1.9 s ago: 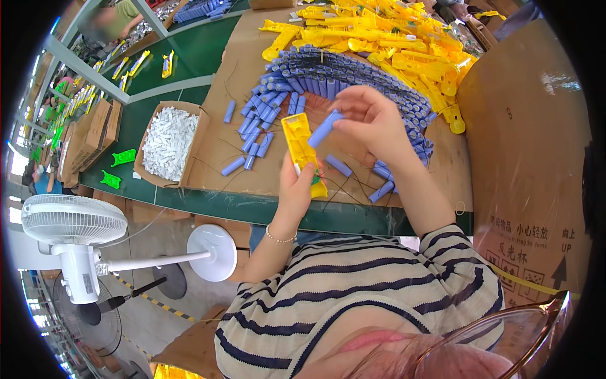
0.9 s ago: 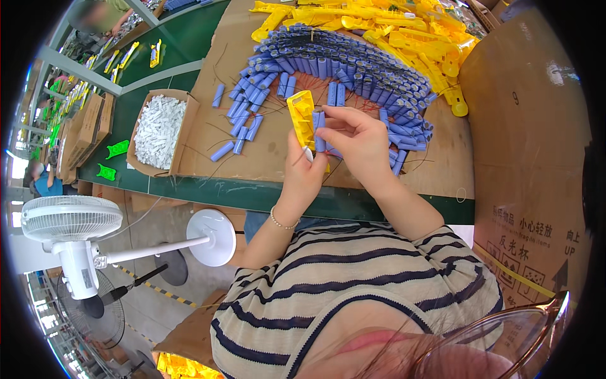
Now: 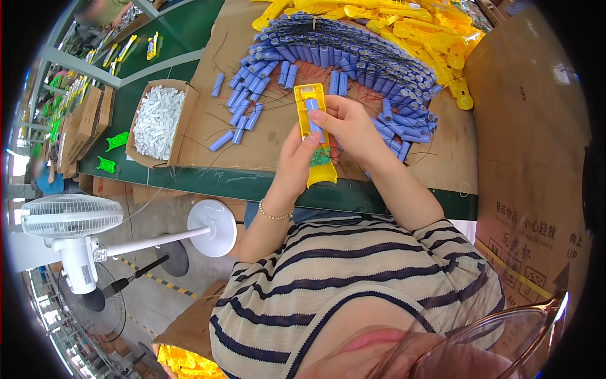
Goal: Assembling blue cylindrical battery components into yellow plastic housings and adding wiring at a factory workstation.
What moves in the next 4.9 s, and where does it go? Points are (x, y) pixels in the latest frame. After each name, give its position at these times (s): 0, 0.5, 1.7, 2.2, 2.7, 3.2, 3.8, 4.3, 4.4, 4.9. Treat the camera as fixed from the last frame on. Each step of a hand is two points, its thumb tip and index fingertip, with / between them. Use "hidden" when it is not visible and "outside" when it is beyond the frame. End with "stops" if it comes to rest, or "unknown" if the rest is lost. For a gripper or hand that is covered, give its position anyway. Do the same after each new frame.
yellow plastic housing: (315, 135) (291, 114) (279, 110) (285, 111) (285, 113) (291, 116) (300, 112) (300, 112) (299, 112) (308, 117)
blue cylindrical battery with wires: (314, 120) (352, 109) (320, 141) (322, 141) (330, 130) (341, 115) (329, 127) (330, 131) (330, 131) (329, 122)
left hand: (316, 131)/(325, 122) (300, 136)/(301, 109) (300, 134)/(288, 110) (310, 138)/(292, 113) (297, 144)/(284, 114) (295, 127)/(300, 117) (307, 129)/(305, 112) (305, 129)/(306, 111) (306, 129)/(306, 112) (313, 130)/(316, 121)
right hand: (312, 114)/(309, 113) (337, 114)/(335, 108) (313, 136)/(313, 130) (315, 131)/(317, 124) (307, 139)/(307, 142) (330, 129)/(323, 113) (315, 133)/(316, 135) (313, 137)/(316, 137) (314, 135)/(316, 135) (330, 125)/(322, 109)

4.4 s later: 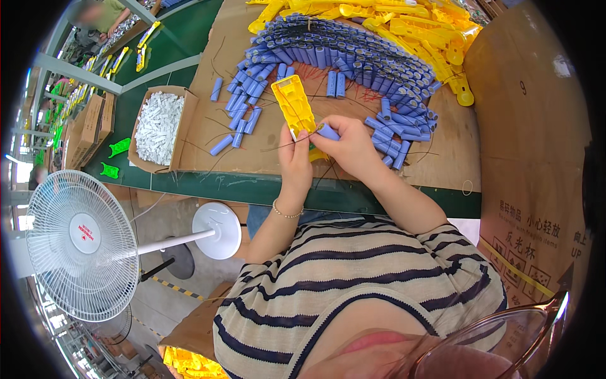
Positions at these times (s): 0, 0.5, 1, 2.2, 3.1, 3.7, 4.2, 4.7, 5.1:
yellow plastic housing: (297, 115) (307, 118) (307, 114) (316, 120) (318, 120) (325, 140) (362, 131) (346, 146) (346, 149)
blue cylindrical battery with wires: (329, 133) (327, 124) (317, 145) (326, 122) (324, 118) (322, 123) (368, 116) (348, 136) (346, 142)
left hand: (304, 131)/(304, 114) (312, 132)/(315, 123) (315, 130)/(315, 121) (323, 137)/(316, 120) (323, 142)/(315, 120) (323, 139)/(333, 136) (206, 105)/(211, 101) (166, 117)/(163, 112) (196, 100)/(194, 90)
right hand: (313, 137)/(315, 137) (328, 126)/(319, 111) (316, 150)/(309, 121) (327, 126)/(326, 98) (317, 121)/(325, 94) (307, 125)/(311, 130) (369, 102)/(355, 100) (346, 122)/(336, 118) (342, 130)/(334, 123)

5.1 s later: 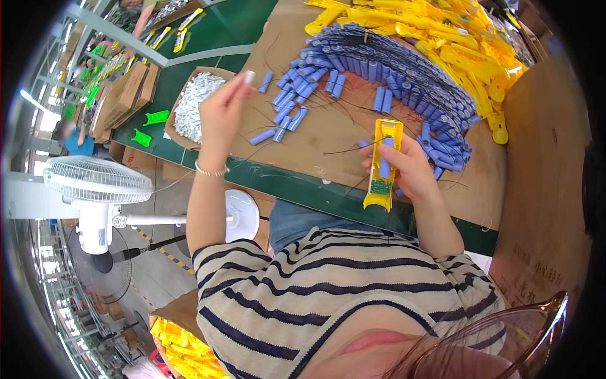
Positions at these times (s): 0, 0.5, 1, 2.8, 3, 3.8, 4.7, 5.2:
yellow plastic housing: (383, 164) (389, 162) (388, 159) (231, 38) (247, 35) (210, 30) stops
blue cylindrical battery with wires: (385, 157) (390, 158) (387, 159) (227, 40) (246, 36) (209, 30) stops
small white plastic clip: (249, 78) (337, 120) (365, 119) hidden hidden hidden hidden hidden
left hand: (246, 89)/(245, 79) (328, 118)/(333, 108) (353, 124)/(356, 110) (213, 46)/(214, 47) (224, 47)/(224, 49) (251, 123)/(248, 105) unknown
right hand: (382, 145)/(375, 137) (380, 149)/(376, 136) (374, 151)/(373, 140) (456, 81)/(440, 74) (475, 54)/(473, 52) outside stops

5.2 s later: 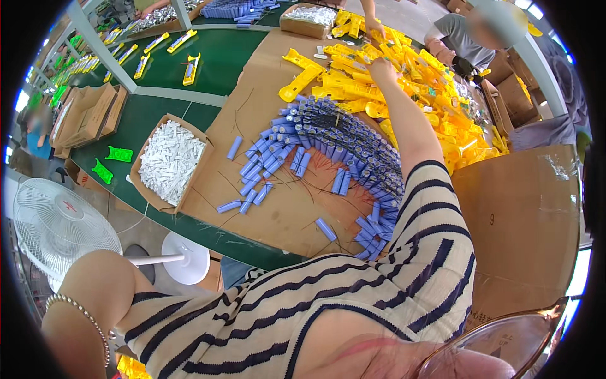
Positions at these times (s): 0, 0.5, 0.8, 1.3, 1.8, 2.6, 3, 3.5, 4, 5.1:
yellow plastic housing: hidden hidden (359, 50) (272, 177) (221, 174) (268, 171) (253, 164) (305, 186) (312, 194) (307, 185)
white wired socket module: hidden hidden (357, 48) (339, 127) (316, 218) (346, 184) (348, 201) (321, 192) (322, 182) hidden
right hand: (369, 67)/(377, 64) (374, 58)/(377, 56) (370, 78)/(374, 76) (299, 238)/(299, 225) (304, 231)/(296, 218) (350, 189)/(351, 173) (339, 210)/(334, 192) (326, 195)/(317, 205) (330, 192)/(328, 191) (318, 192)/(323, 167)

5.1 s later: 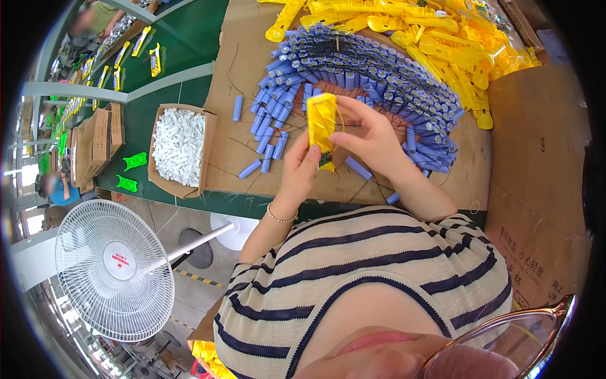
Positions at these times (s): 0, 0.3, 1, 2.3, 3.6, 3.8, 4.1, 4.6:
yellow plastic housing: (323, 128) (306, 119) (265, 141) (233, 185) (257, 161) (256, 160) (262, 164) (269, 174)
white wired socket module: hidden hidden (269, 164) hidden (266, 183) (266, 182) (265, 182) hidden
left hand: (321, 147)/(326, 128) (308, 139)/(310, 117) (278, 157)/(269, 140) (242, 192)/(237, 179) (274, 175)/(260, 159) (274, 175)/(259, 158) (276, 181)/(267, 159) (267, 174)/(273, 157)
right hand: (335, 133)/(334, 103) (326, 141)/(330, 135) (289, 175)/(289, 171) (276, 139)/(268, 137) (259, 173)/(262, 162) (255, 172)/(261, 161) (256, 169)/(263, 153) (249, 174)/(253, 161)

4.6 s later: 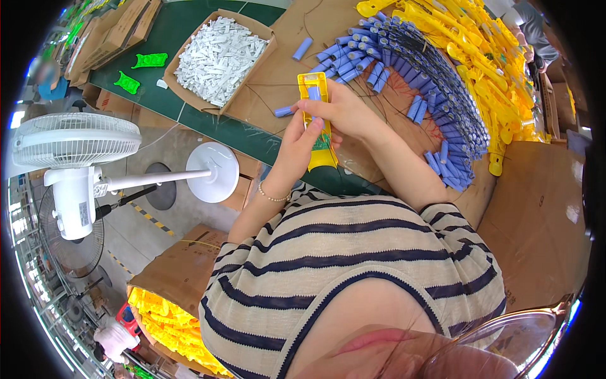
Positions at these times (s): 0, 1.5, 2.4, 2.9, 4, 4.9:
yellow plastic housing: (317, 120) (215, 131) (312, 93) (333, 89) outside outside
white wired socket module: hidden hidden (303, 125) (318, 128) hidden hidden
blue cylindrical battery with wires: (315, 102) (211, 123) (314, 95) (342, 98) outside outside
small white plastic clip: hidden (260, 40) (342, 69) (327, 79) hidden hidden
left hand: (318, 119)/(325, 107) (269, 123)/(270, 116) (317, 112)/(310, 99) (334, 120)/(318, 102) (307, 126)/(302, 109) (283, 133)/(281, 118)
right hand: (302, 110)/(303, 102) (267, 47)/(258, 38) (353, 73)/(352, 63) (341, 77)/(340, 74) outside (430, 7)/outside

